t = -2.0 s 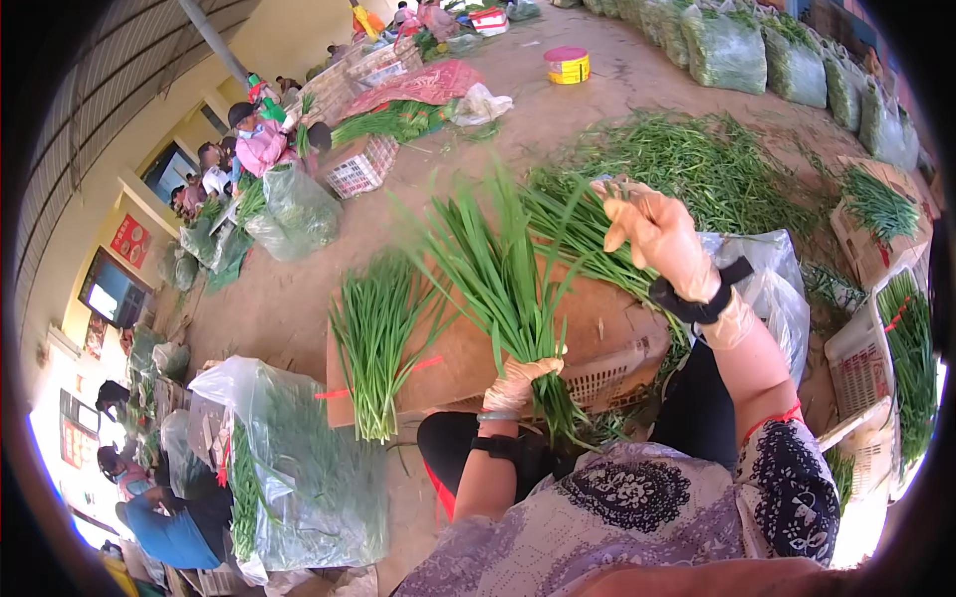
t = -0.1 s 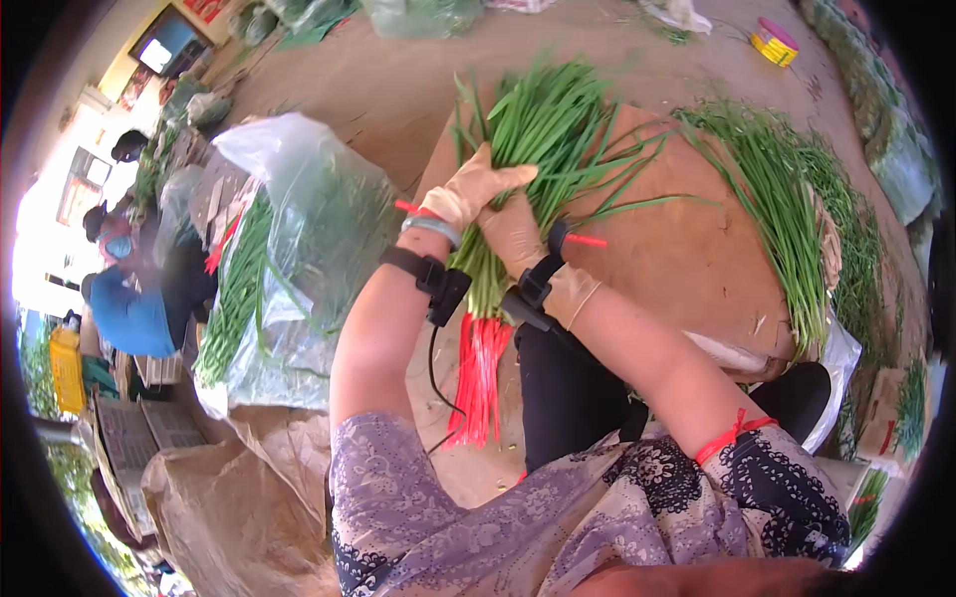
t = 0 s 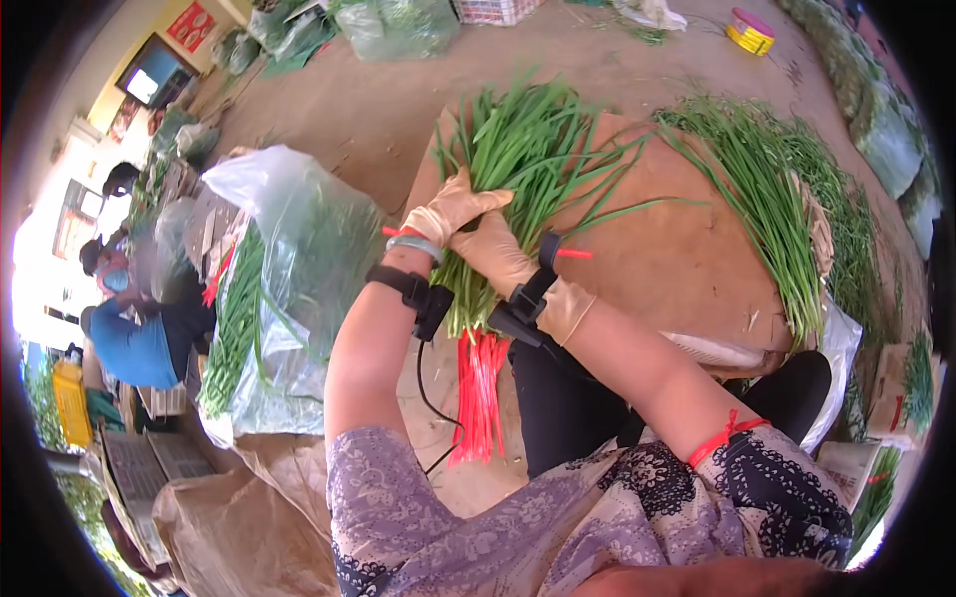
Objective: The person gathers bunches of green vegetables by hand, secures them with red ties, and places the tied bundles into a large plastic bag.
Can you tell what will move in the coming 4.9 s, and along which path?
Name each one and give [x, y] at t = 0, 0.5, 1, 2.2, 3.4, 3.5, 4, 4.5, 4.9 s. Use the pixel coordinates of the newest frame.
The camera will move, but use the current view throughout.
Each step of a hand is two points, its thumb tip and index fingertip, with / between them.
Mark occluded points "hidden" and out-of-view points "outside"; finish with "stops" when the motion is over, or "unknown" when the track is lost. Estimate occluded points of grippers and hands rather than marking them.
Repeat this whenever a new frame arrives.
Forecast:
bunch of green chives: [500, 187] [511, 186] [523, 174] [513, 174] [512, 165] [514, 164] [509, 167] [512, 173] [506, 175]
left hand: [515, 195]/[481, 170] [523, 215]/[462, 170] [522, 236]/[466, 173] [531, 245]/[479, 180] stops
right hand: [461, 215]/[460, 195] [502, 294]/[508, 294] [583, 220]/[583, 229] [440, 109]/[484, 82] [492, 47]/[481, 60] [500, 45]/[488, 58] [488, 60]/[486, 56] [466, 108]/[472, 115] [461, 85]/[466, 83]

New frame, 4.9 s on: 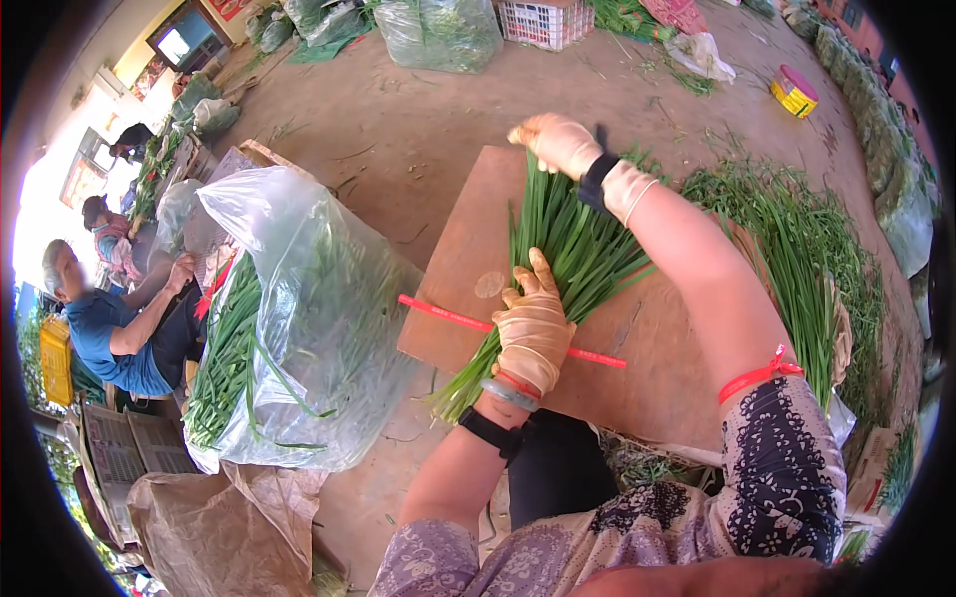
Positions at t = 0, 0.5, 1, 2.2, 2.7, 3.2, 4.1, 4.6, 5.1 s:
bunch of green chives: [559, 257] [565, 252] [627, 259] [843, 474] stops
bunch of green chives: [795, 291] [795, 291] [795, 291] [713, 324] [798, 268] [830, 265] [721, 315] [699, 316] [669, 300]
left hand: [568, 328]/[529, 253] [564, 328]/[525, 253] [557, 325]/[521, 251] [745, 307]/[705, 282] [831, 315]/[835, 269] [870, 373]/[869, 313] [713, 230]/[708, 225] [692, 236]/[687, 232] [665, 235]/[662, 232]
right hand: [519, 129]/[524, 125] [526, 157]/[535, 145] [606, 74]/[607, 72] [799, 366]/[797, 352] [814, 364]/[821, 305] [844, 392]/[881, 296] [754, 427]/[749, 395] [749, 415]/[733, 405] [758, 509]/[747, 517]

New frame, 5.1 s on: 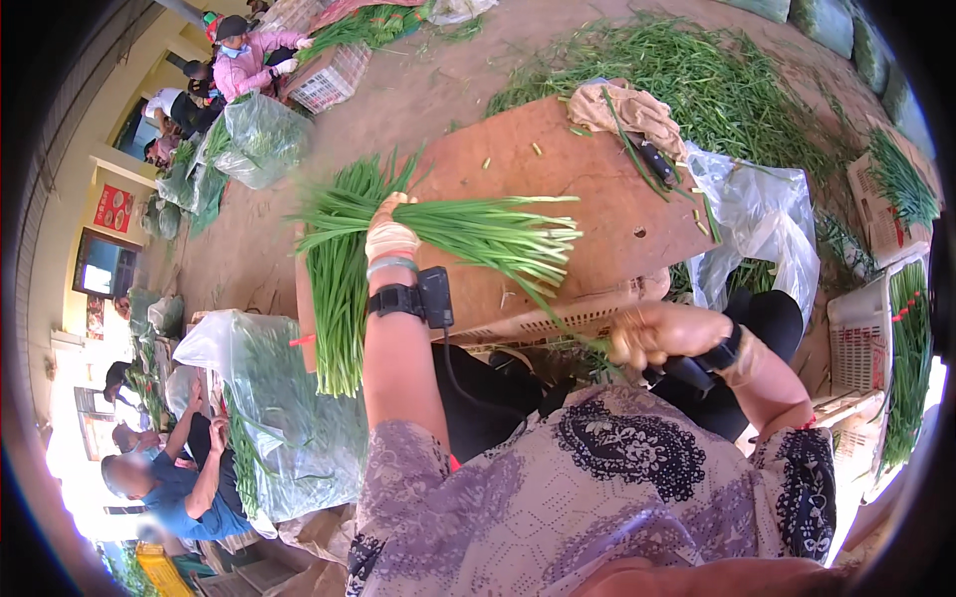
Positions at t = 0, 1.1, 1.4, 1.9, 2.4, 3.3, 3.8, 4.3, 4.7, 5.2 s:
bunch of green chives: [445, 227] [444, 226] [427, 226] [423, 234] [453, 210] [432, 238] [447, 233] [444, 236] [443, 241] [466, 221]
left hand: [399, 193]/[397, 192] [402, 192]/[406, 189] [392, 190]/[395, 171] [393, 201]/[398, 181] [437, 167]/[446, 155] [390, 197]/[409, 186] [405, 187]/[422, 182] [401, 197]/[414, 194] [405, 199]/[419, 198] [433, 174]/[446, 176]
right hand: [621, 337]/[621, 352] [563, 271]/[567, 261] [639, 245]/[624, 229] [599, 359]/[580, 358] [590, 398]/[567, 398] [635, 183]/[627, 169] [551, 312]/[545, 295] [552, 306]/[545, 289] [557, 322]/[559, 317] [607, 276]/[604, 251]

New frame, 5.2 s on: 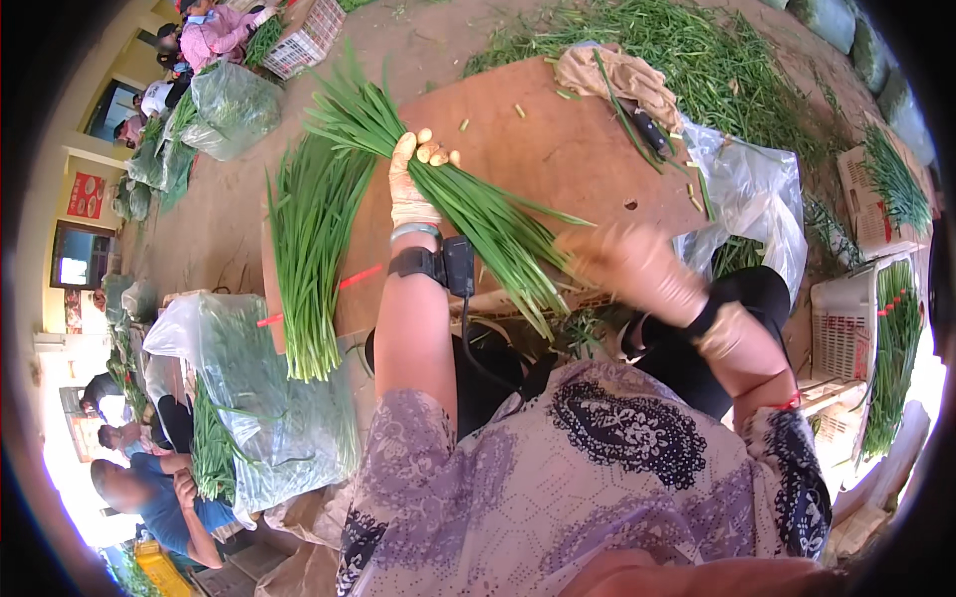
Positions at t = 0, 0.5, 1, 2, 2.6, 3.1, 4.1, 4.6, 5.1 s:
bunch of green chives: [445, 187] [467, 177] [448, 150] [473, 187] [465, 167] [493, 174] stops
small handful of green chives: hidden hidden hidden hidden hidden [422, 217] [525, 282] [553, 314] [264, 345]
left hand: [410, 135]/[425, 138] [447, 123]/[462, 127] [405, 110]/[437, 84] [415, 266]/[413, 244] [499, 270]/[532, 284] [435, 264]/[468, 241] [517, 339]/[532, 336] [529, 376]/[534, 375] [275, 341]/[296, 321]
right hand: [600, 251]/[597, 224] [525, 231]/[534, 230] [553, 270]/[532, 207] [590, 221]/[608, 207] [547, 225]/[558, 220] [494, 345]/[494, 354] [601, 187]/[576, 179] [575, 180]/[554, 175] [614, 158]/[616, 162]

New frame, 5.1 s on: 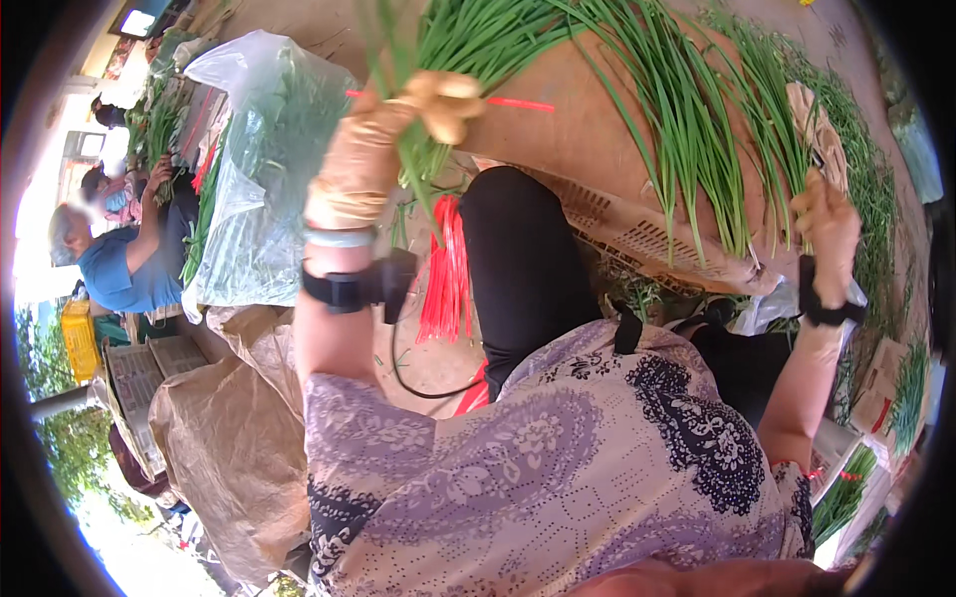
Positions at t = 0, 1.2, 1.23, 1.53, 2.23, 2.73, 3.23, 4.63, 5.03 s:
bunch of green chives: [672, 104] [672, 104] [672, 104] [672, 104] [672, 104] [672, 104] [686, 103] [871, 193] [871, 193]
small handful of green chives: [400, 90] [602, 113] [602, 115] [548, 84] [645, 122] [652, 56] [574, 86] [696, 114] [604, 71]
left hand: [429, 90]/[463, 89] [621, 136]/[632, 140] [615, 134]/[631, 136] [564, 78]/[587, 76] [660, 147]/[665, 158] [641, 100]/[672, 109] [608, 135]/[613, 122] [695, 145]/[702, 154] [640, 83]/[644, 81]
right hand: [802, 187]/[797, 190] [624, 246]/[636, 252] [626, 250]/[638, 257] [697, 258]/[705, 247] [657, 227]/[638, 241] [662, 321]/[646, 340] [716, 232]/[742, 196] [722, 221]/[692, 201] [716, 278]/[705, 268]

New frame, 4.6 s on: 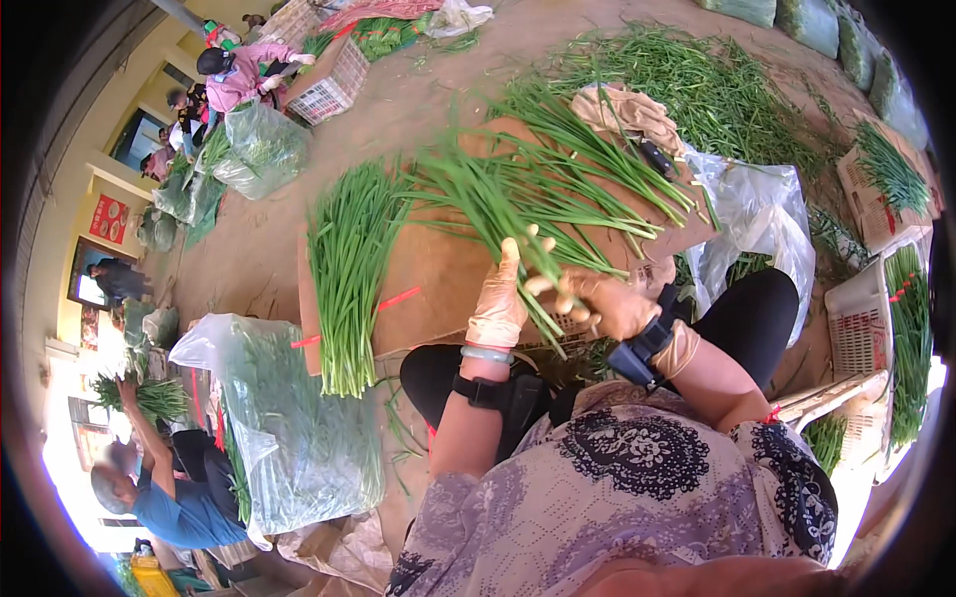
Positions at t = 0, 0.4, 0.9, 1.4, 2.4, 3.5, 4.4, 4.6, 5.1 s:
small handful of green chives: [496, 221] [415, 250] [440, 238] [411, 273] [459, 265] [440, 269] [461, 243] [481, 237] [510, 240]
left hand: [510, 244]/[531, 237] [440, 240]/[449, 231] [473, 245]/[475, 234] [455, 289]/[449, 268] [496, 292]/[497, 279] [467, 312]/[483, 294] [503, 359]/[500, 331] [513, 363]/[507, 351] [526, 365]/[520, 358]
right hand: [565, 278]/[539, 281] [600, 316]/[588, 316] [538, 300]/[530, 296] [637, 218]/[642, 192] [553, 347]/[541, 314] [517, 345]/[525, 341] [573, 151]/[546, 128] [557, 164]/[541, 129] [568, 173]/[570, 167]

